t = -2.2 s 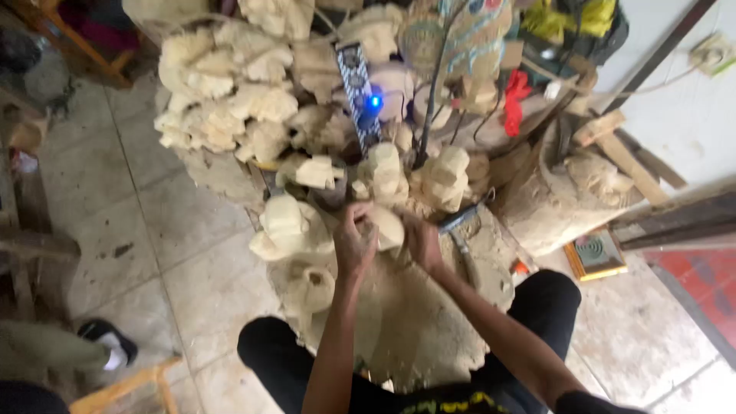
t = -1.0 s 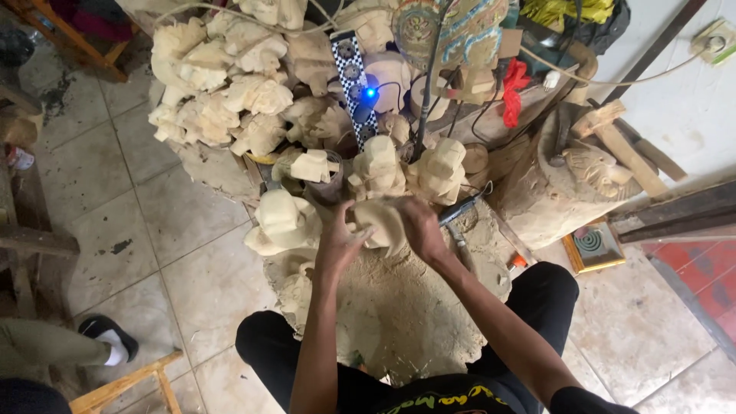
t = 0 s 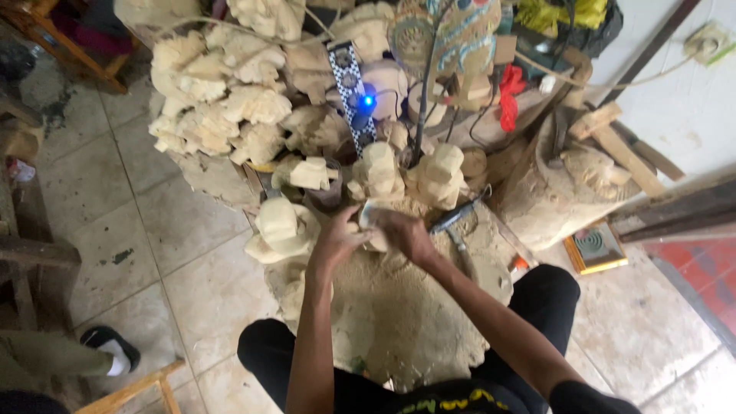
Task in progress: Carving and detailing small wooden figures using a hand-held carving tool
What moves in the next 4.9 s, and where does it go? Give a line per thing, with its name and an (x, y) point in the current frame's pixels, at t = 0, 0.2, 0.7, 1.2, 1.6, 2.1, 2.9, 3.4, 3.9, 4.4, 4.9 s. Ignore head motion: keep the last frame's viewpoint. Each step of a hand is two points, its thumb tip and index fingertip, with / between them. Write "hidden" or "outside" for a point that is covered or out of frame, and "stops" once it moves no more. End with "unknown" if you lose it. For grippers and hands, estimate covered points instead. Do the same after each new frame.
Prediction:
small piece of sandpaper: (368, 215) (368, 216) (391, 205) (387, 223) (391, 219) (390, 220) (387, 223) (385, 231) (374, 226) (395, 207) (407, 212)
left hand: (380, 236)/(364, 207) (387, 240)/(373, 207) (379, 233)/(365, 205) (372, 234)/(366, 214) (391, 261)/(364, 212) (402, 262)/(361, 215) (398, 259)/(357, 217) (395, 261)/(359, 219) (395, 258)/(361, 219) (399, 260)/(360, 216) (399, 266)/(361, 219)
right hand: (378, 225)/(374, 223) (374, 234)/(372, 232) (399, 213)/(393, 210) (384, 238)/(387, 225) (387, 234)/(384, 226) (389, 237)/(381, 229) (387, 244)/(381, 235) (390, 250)/(379, 240) (378, 246)/(367, 239) (400, 222)/(389, 213) (393, 260)/(387, 242)

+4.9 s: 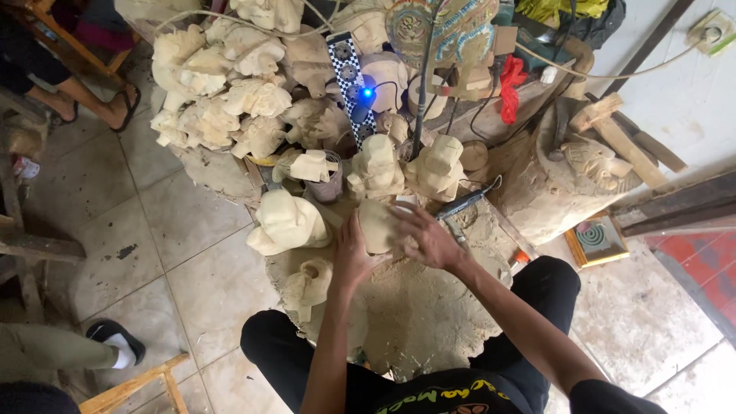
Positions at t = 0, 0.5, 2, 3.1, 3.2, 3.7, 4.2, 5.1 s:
smooth round-headed wooden figurine: (378, 227) (377, 224) (375, 198) stops
rough block-headed wooden figurine: (376, 167) (376, 167) (380, 154) (377, 157) (377, 156) (378, 150) (380, 143) (385, 127)
left hand: (397, 255)/(360, 209) (376, 258)/(356, 218) (394, 178)/(361, 136) (370, 174)/(354, 160) (371, 175)/(356, 160) (377, 170)/(367, 150) (380, 163)/(370, 137) (386, 145)/(378, 112)
right hand: (390, 248)/(385, 231) (393, 237)/(385, 215) (380, 179)/(396, 127) (382, 190)/(389, 139) (383, 189)/(391, 140) (383, 183)/(392, 133) (384, 178)/(395, 124) (392, 164)/(407, 105)

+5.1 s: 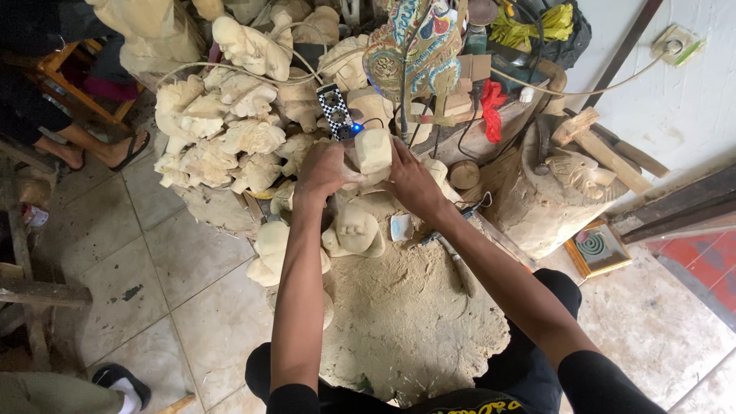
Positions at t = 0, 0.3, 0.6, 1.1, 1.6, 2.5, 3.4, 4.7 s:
smooth round-headed wooden figurine: (353, 230) (353, 230) (353, 230) (353, 230) (353, 230) (353, 230) (355, 227) (370, 197)
rough block-headed wooden figurine: (370, 158) (376, 153) (387, 169) (401, 210) (402, 232) (398, 254) stops
left hand: (371, 175)/(362, 145) (376, 168)/(367, 137) (380, 190)/(374, 154) (394, 230)/(388, 188) (396, 251)/(388, 220) (394, 271)/(382, 242) (371, 238)/(339, 202) (379, 206)/(356, 176)
right hand: (378, 191)/(387, 137) (383, 188)/(391, 133) (392, 202)/(402, 146) (403, 240)/(411, 191) (409, 260)/(412, 214) (402, 281)/(403, 239) (378, 239)/(373, 214) (378, 217)/(377, 187)

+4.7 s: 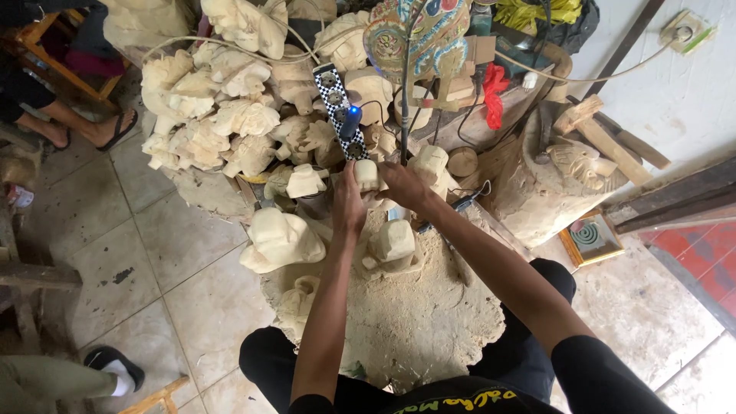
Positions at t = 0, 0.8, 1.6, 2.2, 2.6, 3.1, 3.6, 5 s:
rough block-headed wooden figurine: (392, 247) (398, 243) (378, 225) (398, 219) (397, 219) (395, 216) (392, 215) (365, 211)
dark hand-held rotary carving tool: (461, 204) (461, 204) (444, 215) (429, 213) (424, 219) (423, 227) (399, 214) (366, 187)
left hand: (376, 192)/(353, 160) (413, 255)/(398, 205) (385, 234)/(372, 200) (407, 214)/(400, 200) (407, 213)/(399, 199) (407, 210)/(400, 197) (396, 208)/(389, 195) (353, 195)/(352, 188)
right hand: (375, 203)/(374, 172) (445, 225)/(437, 213) (454, 228)/(457, 209) (447, 240)/(446, 206) (445, 250)/(444, 207) (449, 258)/(437, 218) (425, 235)/(427, 209) (394, 224)/(393, 204)

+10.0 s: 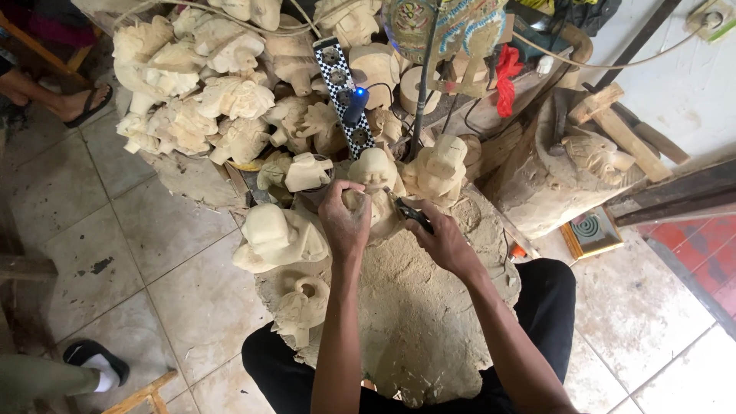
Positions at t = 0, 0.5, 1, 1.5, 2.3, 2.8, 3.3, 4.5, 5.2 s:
left hand: (358, 195)/(360, 190) (362, 193)/(363, 187) (364, 192)/(365, 187) (366, 191)/(366, 187) (373, 192)/(373, 187) (373, 190)/(373, 185) (370, 190)/(371, 186) (370, 190)/(372, 186) (382, 189)/(381, 184)
right hand: (405, 224)/(403, 212) (407, 223)/(404, 204) (409, 226)/(405, 206) (406, 230)/(399, 212) (420, 211)/(407, 192) (418, 220)/(412, 207) (416, 218)/(411, 206) (417, 225)/(410, 211) (418, 217)/(411, 208)

